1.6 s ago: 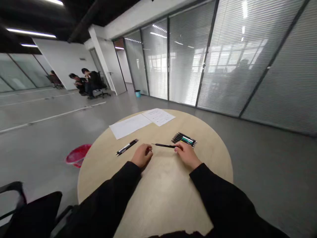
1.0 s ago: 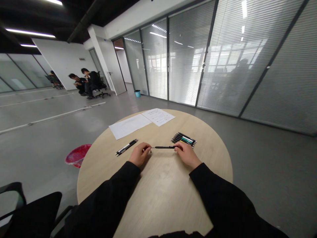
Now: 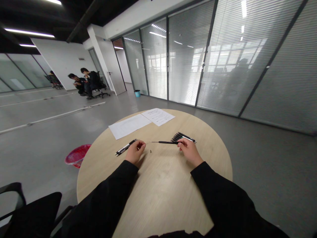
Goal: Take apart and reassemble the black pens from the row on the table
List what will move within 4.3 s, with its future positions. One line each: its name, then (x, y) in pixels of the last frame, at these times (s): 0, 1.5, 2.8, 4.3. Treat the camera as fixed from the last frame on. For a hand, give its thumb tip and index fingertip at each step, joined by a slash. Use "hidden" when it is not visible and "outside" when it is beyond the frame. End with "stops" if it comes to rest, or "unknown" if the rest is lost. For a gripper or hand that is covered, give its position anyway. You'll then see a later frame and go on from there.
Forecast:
black pen barrel: (169, 142) (168, 144) (163, 149) (162, 150)
thin ink refill: (154, 142) (154, 144) (160, 160) (159, 160)
left hand: (146, 145)/(145, 147) (149, 147)/(149, 143) (152, 161)/(154, 162) (144, 152)/(145, 154)
right hand: (179, 144)/(177, 143) (178, 145)/(175, 144) (174, 152)/(168, 151) (171, 152)/(170, 152)

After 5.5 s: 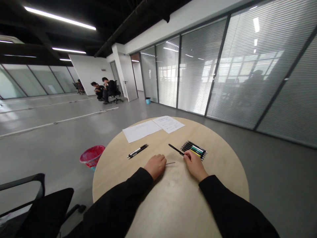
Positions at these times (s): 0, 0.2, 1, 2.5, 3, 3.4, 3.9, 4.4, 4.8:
black pen barrel: (177, 150) (180, 148) (178, 150) (172, 156) (173, 154) stops
thin ink refill: (169, 163) (168, 158) (160, 149) (161, 153) hidden hidden hidden hidden hidden
small pen spring: (163, 161) (163, 161) (163, 161) hidden hidden hidden (162, 159) (160, 151) (161, 151)
left hand: (164, 163)/(164, 166) (161, 161)/(163, 164) (156, 152)/(158, 152) (159, 154)/(159, 152) (159, 154)/(159, 154) (162, 162)/(164, 163) (163, 161)/(162, 165) (158, 154)/(159, 155) (159, 153)/(160, 153)
right hand: (185, 155)/(184, 155) (187, 154)/(186, 153) (185, 154)/(185, 154) (183, 160)/(180, 161) (183, 159)/(180, 160) (183, 158)/(181, 159) (183, 158)/(180, 159) (184, 156)/(181, 156) (185, 156)/(181, 156)

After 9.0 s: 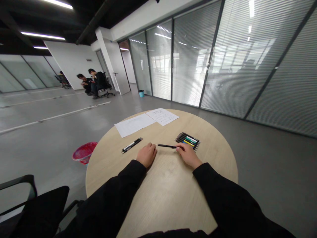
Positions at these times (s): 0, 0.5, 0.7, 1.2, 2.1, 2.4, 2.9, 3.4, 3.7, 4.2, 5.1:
left hand: (157, 150)/(155, 152) (153, 146)/(153, 146) (154, 146)/(153, 146) (156, 147)/(155, 147) (157, 148)/(156, 148) (157, 148)/(156, 149) (158, 149)/(156, 149) (157, 149)/(155, 149) (157, 149)/(155, 145) (158, 149)/(155, 151) (156, 145)/(156, 151)

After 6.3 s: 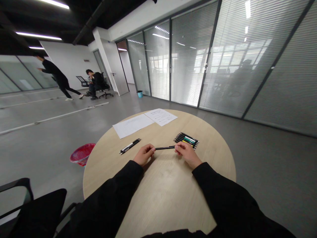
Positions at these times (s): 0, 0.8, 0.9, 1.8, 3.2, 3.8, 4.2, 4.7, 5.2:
small metal pen tip: hidden hidden hidden (158, 134) (159, 136) (159, 136) (159, 136) (157, 136) (150, 138)
left hand: (157, 148)/(154, 153) (156, 149)/(153, 150) (156, 149)/(153, 150) (160, 142)/(161, 142) (163, 144)/(162, 145) (163, 144)/(162, 145) (163, 144)/(162, 145) (161, 144)/(161, 145) (157, 142)/(154, 143)
right hand: (175, 146)/(176, 150) (175, 147)/(174, 149) (174, 148)/(173, 148) (165, 161)/(159, 160) (166, 163)/(162, 163) (165, 162)/(162, 164) (166, 163)/(161, 163) (167, 163)/(161, 162) (168, 155)/(167, 152)

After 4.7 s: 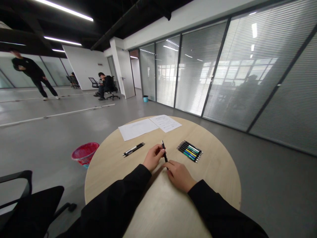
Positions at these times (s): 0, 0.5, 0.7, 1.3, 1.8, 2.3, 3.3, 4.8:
black pen barrel: (165, 155) (164, 153) (165, 153) (181, 157) (185, 155) stops
small metal pen tip: (162, 142) (155, 143) (156, 144) (172, 151) (177, 150) stops
left hand: (166, 150)/(165, 151) (162, 148)/(158, 148) (164, 149)/(160, 149) (165, 153)/(161, 151) (166, 155)/(162, 152) (167, 155)/(163, 153) (167, 155)/(164, 154) (143, 147)/(143, 145)
right hand: (170, 171)/(163, 169) (172, 163)/(170, 159) (174, 162)/(172, 160) (191, 162)/(191, 162) (194, 163)/(195, 162) (195, 163)/(197, 165) (195, 162)/(197, 165) (168, 165)/(168, 168)

